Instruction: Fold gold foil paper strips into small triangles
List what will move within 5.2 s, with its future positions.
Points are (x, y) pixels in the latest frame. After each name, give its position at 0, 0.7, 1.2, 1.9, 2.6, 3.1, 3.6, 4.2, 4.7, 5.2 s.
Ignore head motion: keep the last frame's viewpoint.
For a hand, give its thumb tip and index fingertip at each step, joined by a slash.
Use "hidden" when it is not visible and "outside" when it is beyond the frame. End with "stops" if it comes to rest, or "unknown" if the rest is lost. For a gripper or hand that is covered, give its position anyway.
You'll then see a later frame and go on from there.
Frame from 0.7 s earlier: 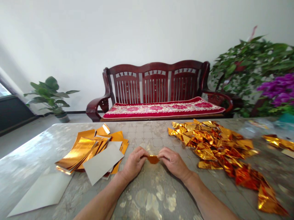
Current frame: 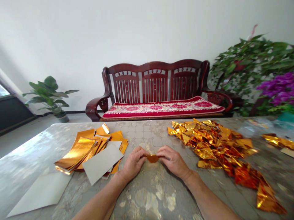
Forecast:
left hand: (145, 157)/(150, 157) (146, 158)/(153, 158) (143, 156)/(149, 158) (146, 159)/(151, 161) (148, 159)/(151, 162) (149, 161)/(152, 163) (149, 160)/(152, 162) (149, 161)/(153, 162) (152, 161)/(153, 163) (149, 159)/(152, 159)
right hand: (160, 157)/(156, 157) (161, 157)/(156, 159) (160, 159)/(155, 157) (160, 160)/(155, 163) (157, 160)/(153, 162) (157, 161)/(152, 162) (157, 159)/(152, 160) stops

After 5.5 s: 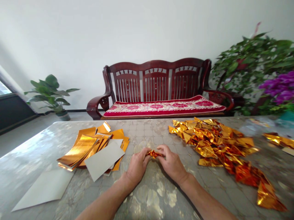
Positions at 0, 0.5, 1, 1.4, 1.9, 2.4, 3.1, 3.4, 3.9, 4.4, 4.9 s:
left hand: (150, 155)/(153, 152) (152, 156)/(155, 157) (150, 158)/(153, 161) (151, 157)/(155, 157) (149, 155)/(156, 151) (146, 154)/(150, 151) (149, 157)/(152, 156) (151, 160)/(154, 156) (148, 157)/(150, 158) (147, 155)/(149, 156) (151, 159)/(153, 158)
right hand: (159, 155)/(155, 149) (157, 156)/(152, 154) (157, 157)/(151, 156) (157, 156)/(152, 154) (162, 152)/(158, 148) (161, 154)/(158, 149) (162, 155)/(157, 154) (162, 154)/(158, 153) (162, 155)/(157, 154) (164, 155)/(157, 154) (163, 156)/(158, 157)

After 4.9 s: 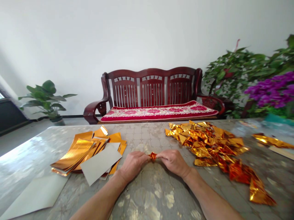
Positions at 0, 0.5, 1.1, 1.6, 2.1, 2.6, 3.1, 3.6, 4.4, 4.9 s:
left hand: (148, 160)/(150, 160) (146, 158)/(149, 160) (148, 158)/(147, 161) (145, 158)/(148, 161) (145, 155)/(149, 157) (146, 153)/(147, 159) (146, 156)/(150, 156) (147, 156)/(150, 155) (146, 156)/(151, 154) (143, 152)/(146, 148)
right hand: (160, 157)/(155, 158) (157, 158)/(152, 158) (156, 159)/(151, 158) (157, 158)/(152, 158) (158, 156)/(151, 156) (154, 157)/(151, 159) (156, 156)/(151, 155) (156, 156)/(150, 153) (155, 155)/(150, 154) (159, 151)/(153, 147)

